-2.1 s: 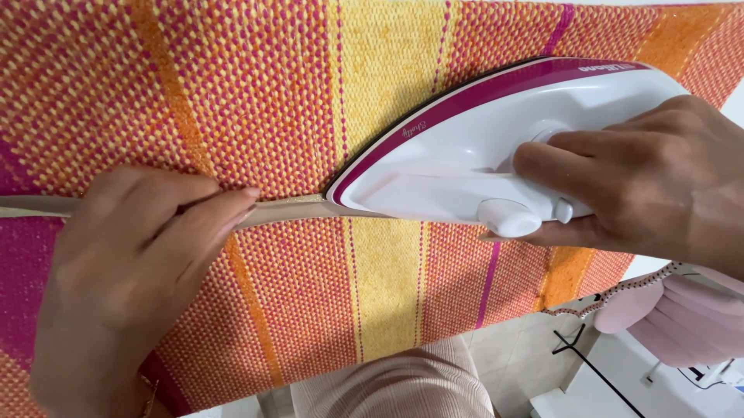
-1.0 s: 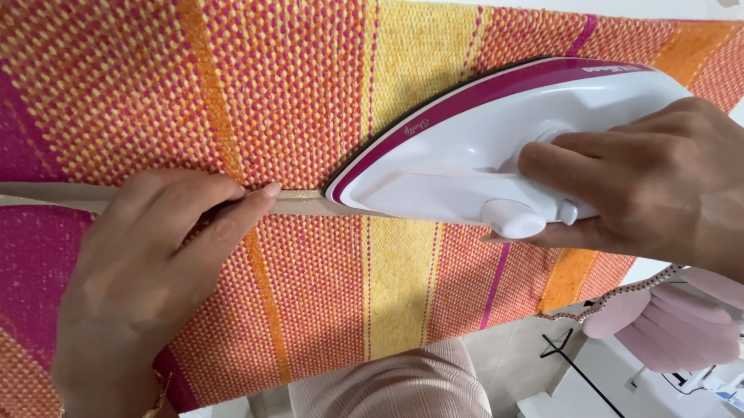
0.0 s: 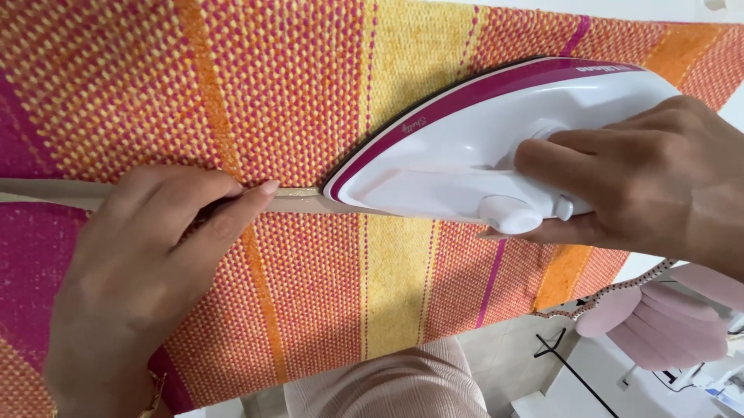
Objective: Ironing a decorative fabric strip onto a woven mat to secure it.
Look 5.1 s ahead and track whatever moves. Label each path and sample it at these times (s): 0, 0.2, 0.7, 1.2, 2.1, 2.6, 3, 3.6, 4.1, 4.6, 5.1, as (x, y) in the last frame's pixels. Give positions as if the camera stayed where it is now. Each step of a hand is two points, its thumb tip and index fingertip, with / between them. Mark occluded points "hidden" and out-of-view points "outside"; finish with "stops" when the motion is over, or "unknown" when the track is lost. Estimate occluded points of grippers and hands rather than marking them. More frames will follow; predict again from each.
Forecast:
white and magenta iron: (503, 143) (504, 143) (489, 136) (479, 133) (488, 144) (488, 144) (488, 144) (474, 135) (469, 139) (463, 139) (452, 137)
long beige and gold glitter fabric strip: (279, 201) (282, 201) (278, 201) (278, 202) (281, 202) (275, 204) (273, 199) (224, 203) (209, 198) stops
left hand: (234, 205)/(264, 180) (227, 209)/(265, 178) (227, 210)/(263, 181) (232, 203)/(266, 181) (241, 203)/(271, 186) (227, 211)/(257, 190) (221, 199)/(262, 177) (192, 212)/(202, 185) (171, 205)/(184, 175) (173, 208)/(189, 174) (171, 199)/(185, 174)
right hand: (501, 227)/(550, 176) (503, 228)/(549, 173) (489, 221)/(535, 168) (482, 223)/(527, 164) (451, 257)/(461, 239) (489, 260)/(498, 245) (547, 312)/(553, 290) (486, 221)/(505, 148) (481, 231)/(499, 166) (483, 228)/(496, 171) (467, 226)/(483, 166)

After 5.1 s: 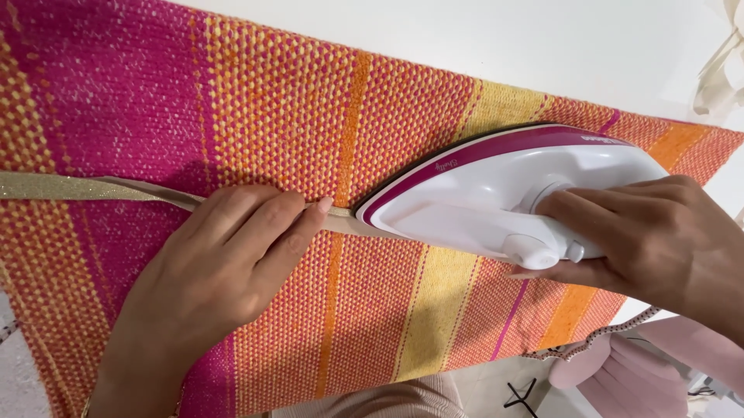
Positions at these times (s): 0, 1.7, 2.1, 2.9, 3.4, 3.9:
white and magenta iron: (514, 194) (502, 194) (505, 195) (557, 248) (582, 273) hidden
long beige and gold glitter fabric strip: (332, 222) (330, 224) (336, 224) (489, 234) (477, 216) (506, 210)
left hand: (293, 221)/(316, 202) (292, 225)/(318, 202) (301, 222)/(322, 201) (487, 208)/(461, 214) (456, 180)/(451, 185) (496, 173)/(479, 182)
right hand: (532, 269)/(546, 221) (515, 273)/(533, 222) (518, 273)/(538, 224) unknown

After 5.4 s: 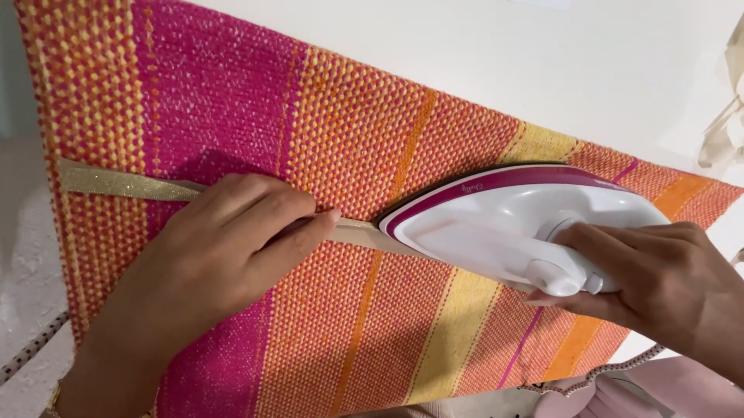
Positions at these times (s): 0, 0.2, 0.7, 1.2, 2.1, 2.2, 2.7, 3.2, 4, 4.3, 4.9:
white and magenta iron: (525, 228) (527, 226) (514, 222) (514, 222) (499, 216) (500, 216) (487, 213) stops
long beige and gold glitter fabric strip: (344, 231) (346, 229) (346, 227) (343, 227) (315, 221) stops
left hand: (302, 228)/(329, 212) (298, 223)/(327, 213) (305, 224)/(328, 207) (310, 219)/(329, 204) (269, 214)/(287, 199) (262, 213)/(287, 201) (259, 215)/(283, 203) (264, 217)/(282, 202) stops
right hand: (540, 296)/(560, 266) (542, 295)/(562, 266) (525, 297)/(551, 256) (524, 294)/(547, 257) (509, 289)/(539, 251) (509, 288)/(539, 252) (497, 284)/(531, 248) stops

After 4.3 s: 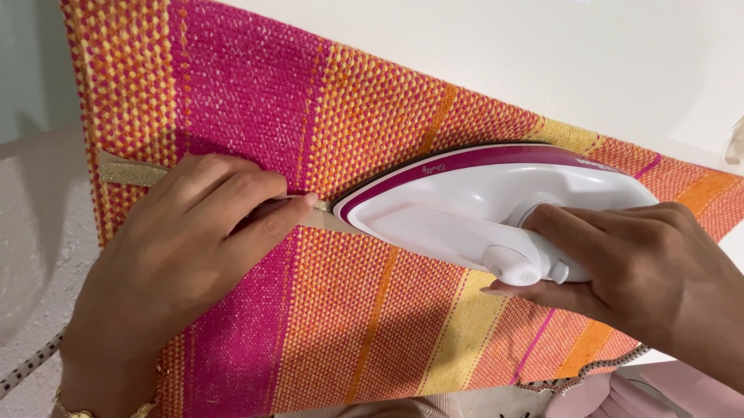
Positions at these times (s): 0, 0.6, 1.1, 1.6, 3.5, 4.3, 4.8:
white and magenta iron: (496, 211) (496, 212) (496, 212) (494, 213) (645, 232) stops
long beige and gold glitter fabric strip: (324, 218) (325, 217) (325, 218) (323, 218) (400, 243) (430, 277) (481, 282)
right hand: (504, 283)/(541, 249) (504, 284)/(540, 247) (504, 282)/(538, 249) (500, 285)/(536, 248) (544, 301)/(568, 288) (611, 339)/(599, 322) (494, 324)/(510, 301)

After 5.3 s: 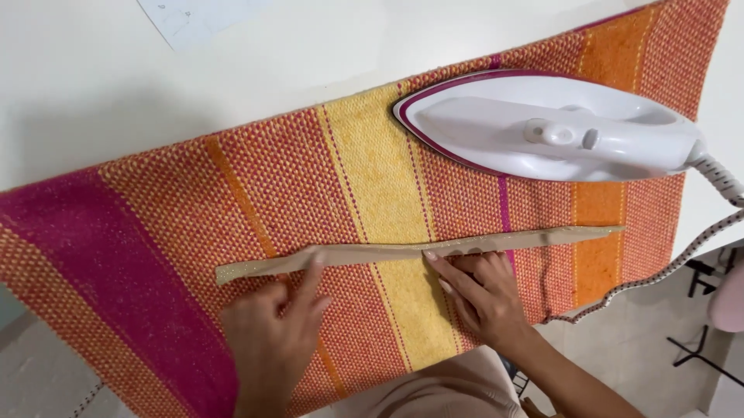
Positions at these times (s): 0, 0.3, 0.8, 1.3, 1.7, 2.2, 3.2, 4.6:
white and magenta iron: (544, 128) (544, 128) (535, 127) (575, 208) (551, 241) (534, 241) (519, 239) (535, 282)
long beige and gold glitter fabric strip: (418, 250) (420, 252) (409, 249) (406, 252) (401, 250) (398, 251) (392, 248) (428, 266)
left hand: (329, 292)/(313, 261) (218, 284)/(194, 261) (425, 300)/(429, 259) (418, 300)/(420, 260) (417, 299)/(419, 258) (413, 298)/(400, 257) (382, 290)/(384, 253) (312, 302)/(323, 274)
right hand: (447, 277)/(437, 258) (465, 279)/(469, 271) (558, 183)/(584, 117) (598, 273)/(592, 199) (570, 298)/(579, 262) (554, 295)/(560, 261) (542, 292)/(552, 258) outside/(643, 299)

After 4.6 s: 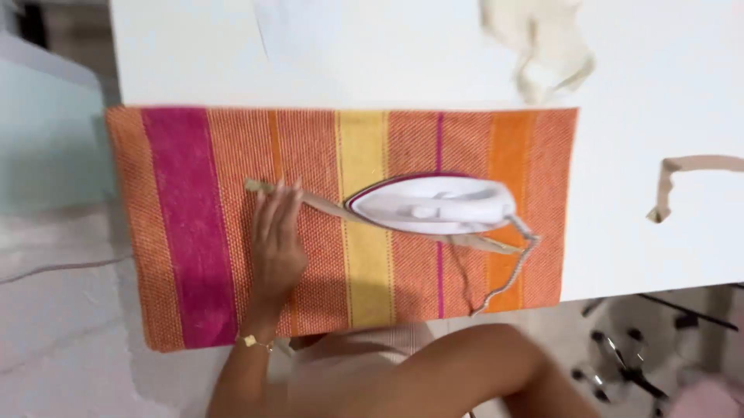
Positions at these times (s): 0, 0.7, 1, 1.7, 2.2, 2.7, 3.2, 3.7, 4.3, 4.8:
white and magenta iron: (432, 206) (432, 206) (432, 206) (432, 206) (432, 206) (406, 193) (412, 188) (406, 185) (399, 184) (389, 181)
long beige and gold glitter fabric strip: (370, 222) (387, 245) (387, 245) (387, 245) (359, 227) (362, 209) (359, 207) stops
left hand: (282, 222)/(296, 192) (360, 252)/(354, 223) (394, 237)/(395, 202) (332, 195)/(340, 193) (287, 225)/(297, 198) (316, 227)/(320, 205) (318, 217)/(324, 190) (324, 217)/(323, 187) (320, 216)/(315, 186) (312, 214)/(303, 185)
right hand: (479, 270)/(477, 208) (547, 319)/(488, 267) outside outside (477, 219)/(468, 188) (422, 218)/(430, 188) (431, 214)/(442, 187) (427, 207)/(439, 182) (418, 207)/(431, 180) (409, 207)/(423, 178)

